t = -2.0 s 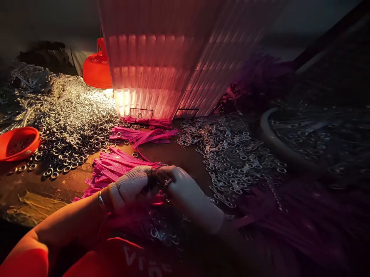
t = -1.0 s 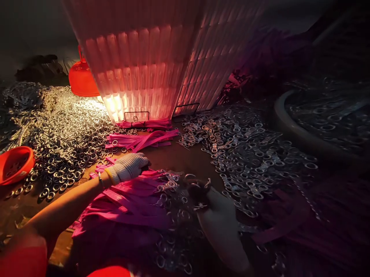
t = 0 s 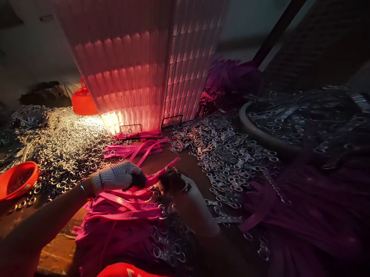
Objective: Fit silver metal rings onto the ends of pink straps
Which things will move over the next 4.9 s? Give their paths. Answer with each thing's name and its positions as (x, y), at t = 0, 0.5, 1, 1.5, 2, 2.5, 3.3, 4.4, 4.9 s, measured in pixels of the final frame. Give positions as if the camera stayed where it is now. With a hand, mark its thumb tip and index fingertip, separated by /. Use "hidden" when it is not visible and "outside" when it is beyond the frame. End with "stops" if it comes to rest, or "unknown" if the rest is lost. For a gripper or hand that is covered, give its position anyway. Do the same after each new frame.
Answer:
pink strap: (159, 174) (139, 198) (145, 211) (147, 216) (141, 223) (130, 212) hidden hidden hidden
silver metal ring clasp: (169, 172) (159, 189) (156, 197) (157, 198) (155, 201) (162, 208) hidden hidden hidden
silver metal ring clasp: hidden hidden hidden hidden hidden hidden hidden (149, 198) (148, 164)
left hand: (141, 181)/(147, 184) (143, 182)/(150, 184) (148, 197)/(141, 211) (142, 208)/(145, 210) (145, 207)/(144, 213) (118, 190)/(120, 187) (134, 189)/(141, 194) (146, 199)/(145, 202) (139, 168)/(136, 172)
right hand: (165, 179)/(157, 185) (152, 205)/(143, 203) (164, 207)/(157, 207) (163, 206)/(156, 204) (160, 211)/(158, 209) (173, 201)/(171, 195) (208, 183)/(212, 182) (163, 205)/(156, 202) (147, 169)/(147, 172)

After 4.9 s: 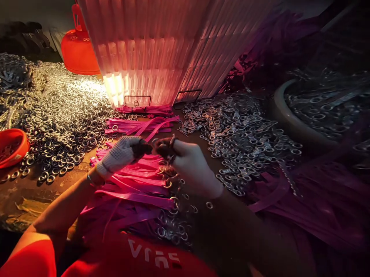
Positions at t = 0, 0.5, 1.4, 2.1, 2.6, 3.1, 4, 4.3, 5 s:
pink strap: (154, 132) (154, 140) (153, 154) (152, 174) hidden hidden hidden hidden hidden
handful of silver rings: hidden hidden hidden hidden (131, 167) (134, 180) (138, 184) (138, 190) hidden
silver metal ring clasp: (161, 145) (177, 148) (168, 164) (160, 171) hidden hidden hidden hidden hidden
right hand: (160, 152)/(158, 154) (177, 152)/(170, 148) (177, 177)/(171, 176) (168, 183)/(166, 180) (219, 152)/(219, 151) (218, 159)/(218, 157) (229, 165)/(231, 163) (231, 162)/(228, 158) (165, 186)/(169, 191)

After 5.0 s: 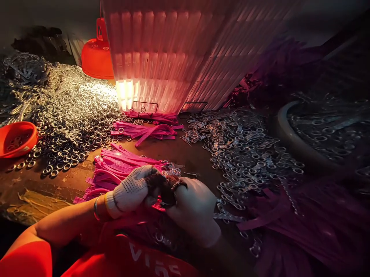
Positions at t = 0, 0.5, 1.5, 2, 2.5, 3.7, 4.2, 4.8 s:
pink strap: hidden hidden hidden hidden hidden (167, 122) (143, 138) (146, 139)
silver metal ring clasp: (168, 180) (178, 162) (173, 174) (177, 195) hidden (194, 179) (191, 180) (182, 165)
left hand: (164, 173)/(158, 189) (179, 166)/(170, 174) (165, 174)/(166, 177) (171, 200)/(164, 198) unknown
right hand: (168, 188)/(171, 193) (182, 169)/(178, 172) (172, 184)/(164, 169) (174, 196)/(172, 184) (161, 237)/(168, 239) (193, 178)/(185, 181) (189, 181)/(183, 178) (191, 178)/(182, 163)

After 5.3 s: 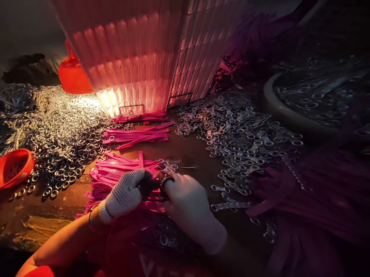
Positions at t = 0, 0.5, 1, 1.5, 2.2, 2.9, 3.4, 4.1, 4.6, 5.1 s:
pink strap: (141, 163) (132, 168) (130, 202) hidden hidden hidden hidden hidden hidden hidden
pink strap: hidden hidden hidden hidden hidden hidden hidden (131, 142) (119, 215) (157, 177)
handful of silver rings: hidden hidden hidden (129, 190) (128, 220) hidden hidden hidden hidden hidden
silver metal ring clasp: (161, 178) (156, 179) (159, 191) hidden hidden hidden hidden hidden hidden hidden
silver metal ring clasp: hidden hidden hidden hidden (151, 196) (152, 199) (149, 189) (167, 182) (164, 191) (168, 195)
left hand: (155, 181)/(152, 189) (147, 188)/(152, 190) (124, 185)/(128, 187) (135, 172)/(145, 175) (147, 209)/(158, 202) (145, 204)/(141, 207) (140, 181)/(142, 189) (119, 147)/(122, 146) (142, 184)/(146, 182) (164, 200)/(157, 208)
right hand: (174, 191)/(167, 191) (174, 197)/(164, 190) (163, 201)/(164, 198) (230, 183)/(229, 182) (158, 200)/(142, 186) (156, 206)/(160, 215) (149, 196)/(152, 203) (165, 189)/(159, 177) (171, 204)/(153, 191) (180, 208)/(177, 215)

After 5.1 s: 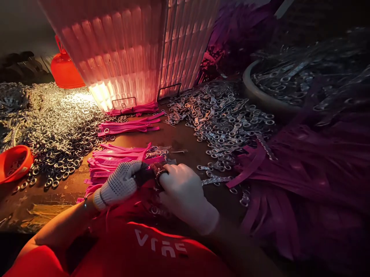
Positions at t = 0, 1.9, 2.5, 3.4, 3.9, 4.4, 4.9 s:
pink strap: hidden hidden hidden (138, 129) (130, 136) (144, 170) (125, 161)
silver metal ring clasp: hidden hidden (141, 167) (167, 135) (158, 144) (153, 155) (147, 168)
left hand: (151, 173)/(146, 180) (120, 154)/(137, 159) (135, 171)/(135, 176) (150, 127)/(151, 128) (145, 128)/(144, 137) (146, 165)/(146, 169) (138, 178)/(141, 182)
right hand: (165, 180)/(163, 185) (212, 171)/(208, 172) (151, 180)/(140, 174) (166, 140)/(163, 140) (164, 152)/(153, 146) (161, 165)/(156, 167) (159, 178)/(153, 174)

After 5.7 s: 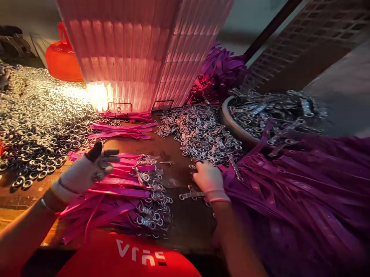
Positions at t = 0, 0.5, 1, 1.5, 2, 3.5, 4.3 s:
pink strap: hidden hidden hidden hidden (127, 134) (134, 153) (117, 184)
handful of silver rings: (99, 171) (117, 182) hidden hidden hidden hidden hidden
silver metal ring clasp: hidden (184, 160) (136, 180) (137, 177) (153, 166) (141, 160) (146, 174)
left hand: (108, 147)/(119, 154) (127, 171)/(130, 167) (130, 179)/(128, 186) (133, 170)/(131, 178) (143, 133)/(141, 133) (137, 169)/(137, 172) (116, 154)/(114, 152)
right hand: (196, 172)/(194, 169) (188, 168)/(181, 160) (139, 188)/(134, 184) (140, 185)/(140, 186) (151, 168)/(147, 171) (148, 172)/(142, 169) (148, 175)/(149, 172)

